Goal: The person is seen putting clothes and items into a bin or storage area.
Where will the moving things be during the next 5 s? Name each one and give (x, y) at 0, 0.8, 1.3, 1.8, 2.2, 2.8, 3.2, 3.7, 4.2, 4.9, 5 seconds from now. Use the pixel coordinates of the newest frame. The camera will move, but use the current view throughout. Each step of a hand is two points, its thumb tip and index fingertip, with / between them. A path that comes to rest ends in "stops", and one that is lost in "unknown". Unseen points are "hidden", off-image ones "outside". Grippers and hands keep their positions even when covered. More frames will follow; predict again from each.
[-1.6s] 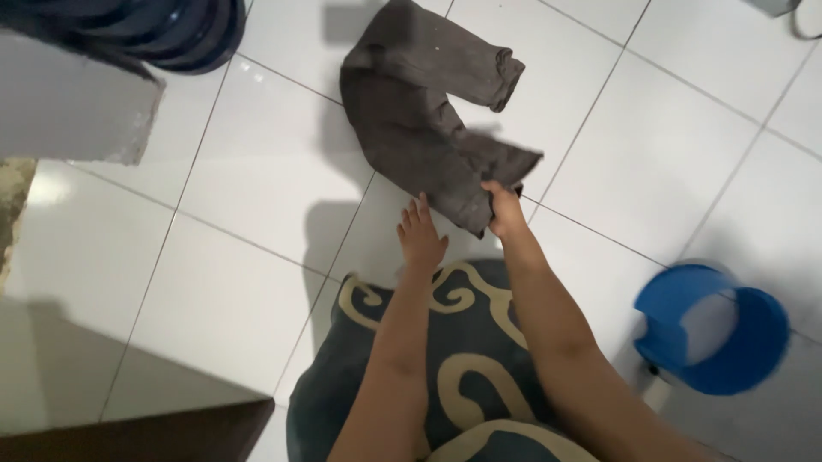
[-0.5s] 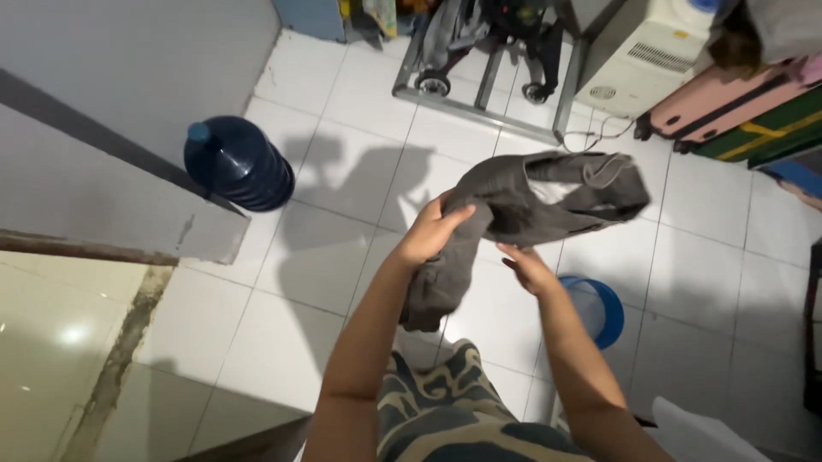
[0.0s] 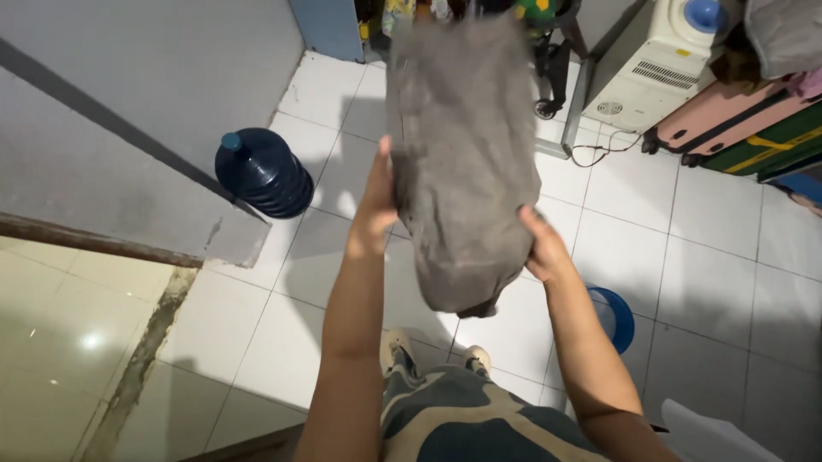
dark gray pants: (462, 167) (476, 214) (498, 196) (502, 217) (500, 200) (436, 238) (417, 217) (400, 202) (398, 202) (422, 149) (429, 135)
left hand: (393, 140)/(433, 148) (447, 181)/(401, 146) (453, 176)/(443, 131) (466, 185)/(444, 167) (472, 182)/(447, 173) (443, 217)/(426, 186) (406, 160)/(390, 146) (372, 188)/(392, 198) (361, 205)/(385, 210) (377, 159)/(403, 162) (384, 143)/(408, 147)
right hand: (521, 208)/(502, 204) (515, 213)/(526, 187) (537, 189)/(575, 148) (550, 184)/(579, 143) (535, 211)/(597, 147) (466, 244)/(469, 194) (442, 211)/(448, 192) (423, 223)/(428, 196) (422, 216)/(411, 194) (454, 138)/(444, 146) (464, 125)/(443, 140)

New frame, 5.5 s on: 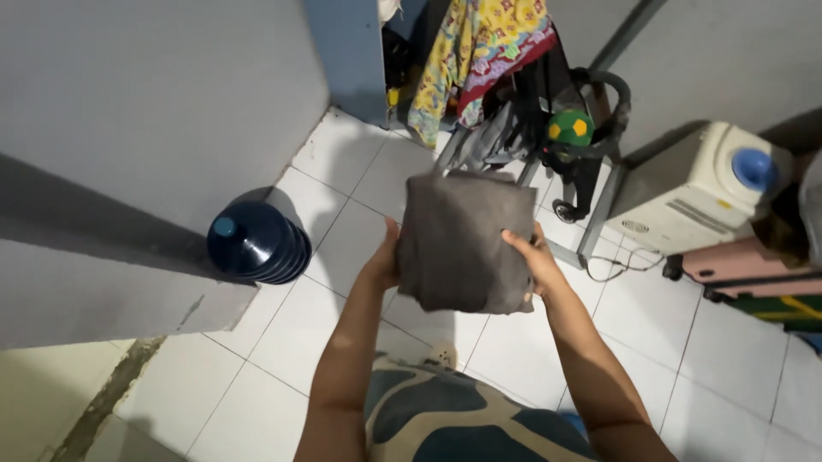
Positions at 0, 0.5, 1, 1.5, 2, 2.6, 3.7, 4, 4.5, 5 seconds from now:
dark gray pants: (467, 244) (414, 162) (387, 3) outside outside outside outside outside outside outside
left hand: (388, 221)/(437, 224) (382, 163)/(394, 164) (359, 26)/(367, 27) outside outside outside outside outside outside outside
right hand: (506, 232)/(516, 218) (449, 140)/(467, 127) (452, 15)/(446, 20) outside outside outside outside outside outside outside

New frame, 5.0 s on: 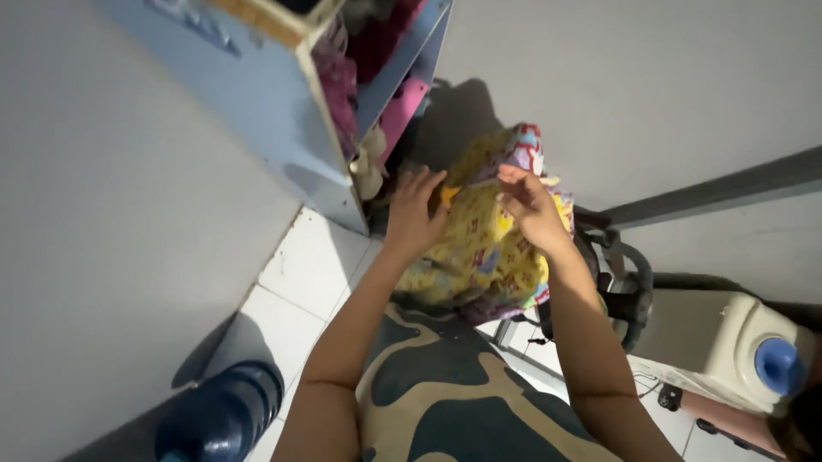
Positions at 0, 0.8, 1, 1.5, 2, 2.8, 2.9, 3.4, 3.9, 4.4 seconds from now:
light blue denim shorts: (413, 219) (413, 219) (413, 219) (413, 219) (413, 219) (408, 233) (414, 244) (403, 257) (392, 259) (391, 256)
mustard orange garment: (447, 195) (447, 195) (447, 195) (447, 195) (447, 195) (447, 195) (447, 195) (458, 207) (461, 206) (453, 208)
left hand: (444, 206)/(442, 173) (353, 271)/(346, 243) (332, 276)/(329, 250) (364, 267)/(368, 247) (382, 257)/(384, 242) (397, 256)/(394, 232) (402, 256)/(402, 249) (388, 270)/(396, 265) (371, 267)/(379, 260) (362, 257)/(370, 249)
right hand: (501, 199)/(502, 171) (418, 260)/(414, 235) (403, 276)/(406, 251) (395, 267)/(401, 249) (407, 254)/(419, 237) (424, 247)/(425, 241) (418, 250)/(422, 247) (418, 231)/(424, 225) (435, 232)/(445, 226) (432, 236)/(434, 224)

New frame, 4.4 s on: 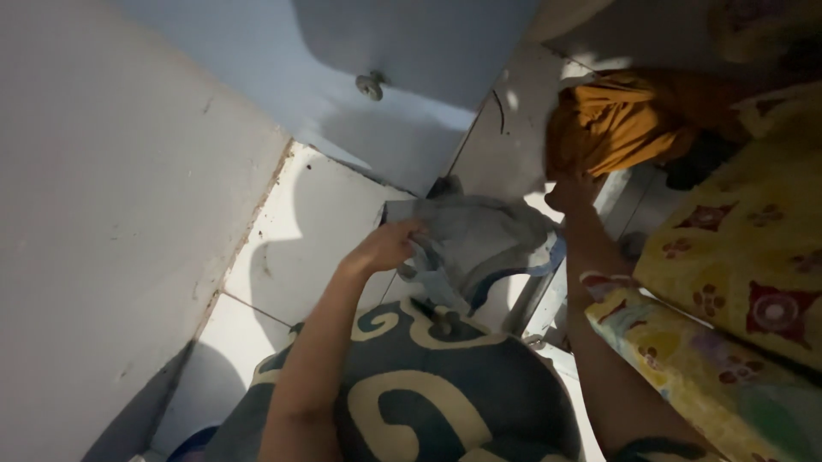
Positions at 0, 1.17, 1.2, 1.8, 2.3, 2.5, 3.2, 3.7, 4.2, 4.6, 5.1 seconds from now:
light blue denim shorts: (473, 246) (415, 283) (415, 288) outside hidden hidden hidden hidden hidden hidden hidden
mustard orange garment: (616, 124) (549, 178) (546, 187) (506, 244) hidden hidden hidden hidden hidden hidden hidden
left hand: (407, 248)/(423, 228) (436, 287)/(443, 213) (448, 298)/(450, 209) (518, 303)/(542, 250) unknown
right hand: (550, 192)/(555, 164) (486, 357)/(450, 284) (491, 371)/(451, 294) outside unknown

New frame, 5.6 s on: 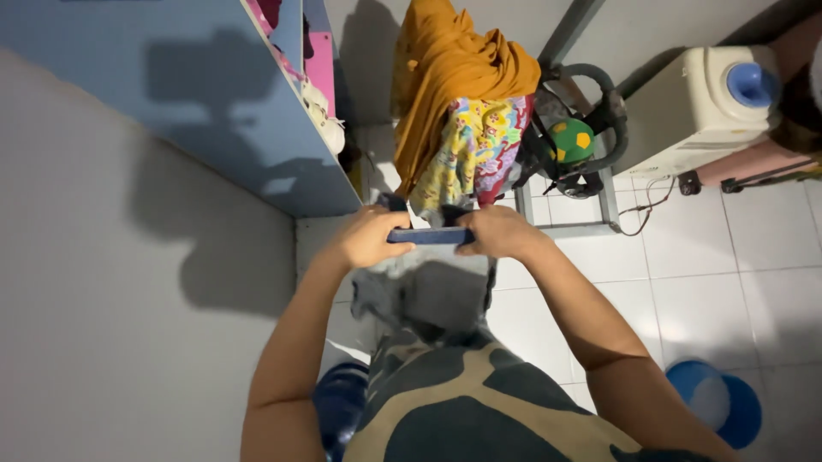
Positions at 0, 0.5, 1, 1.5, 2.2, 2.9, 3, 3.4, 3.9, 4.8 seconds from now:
light blue denim shorts: (428, 276) (498, 261) (689, 337) (624, 292) (593, 308) (549, 232) (540, 216) (485, 231) (448, 165) (427, 162)
left hand: (411, 249)/(400, 234) (429, 285)/(421, 280) (541, 376)/(540, 319) (521, 302)/(494, 271) (493, 238)/(480, 224) (567, 262)/(563, 207) (544, 270)/(527, 205) (451, 221)/(434, 180) (413, 194)/(374, 169) (503, 135)/(484, 59)
right hand: (461, 257)/(465, 238) (574, 265)/(578, 249) (711, 272)/(731, 262) (735, 276)/(756, 275) (741, 322)/(762, 309) (551, 252)/(567, 236) (544, 243)/(546, 222) (536, 224)/(553, 127) (480, 134)/(481, 115) (461, 191)/(454, 100)

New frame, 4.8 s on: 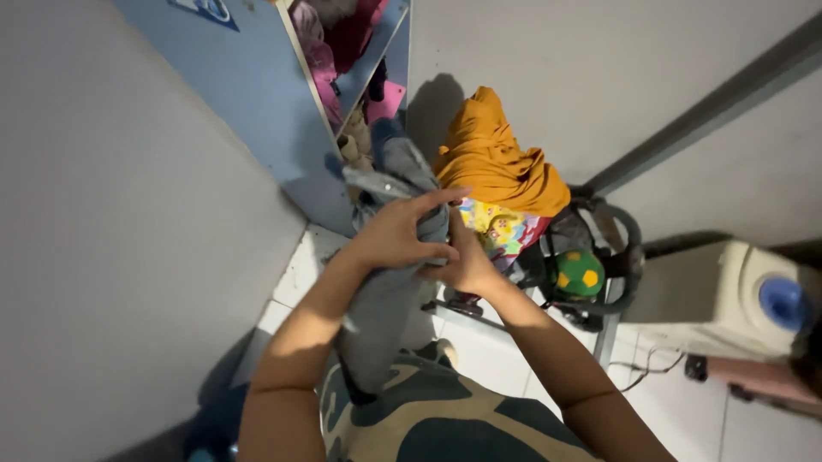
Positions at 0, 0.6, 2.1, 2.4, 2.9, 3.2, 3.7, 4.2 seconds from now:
light blue denim shorts: (389, 244) (448, 181) (454, 111) (451, 96) (468, 26) outside outside hidden
left hand: (454, 255)/(465, 185) (463, 191)/(504, 154) (403, 116)/(422, 127) (405, 103)/(403, 106) (435, 75)/(424, 60) (377, 59)/(363, 51) (399, 56)/(387, 14) outside
right hand: (419, 280)/(446, 199) (525, 177)/(532, 153) (470, 73)/(470, 65) (498, 67)/(475, 67) (504, 53)/(487, 39) (433, 1)/outside outside outside

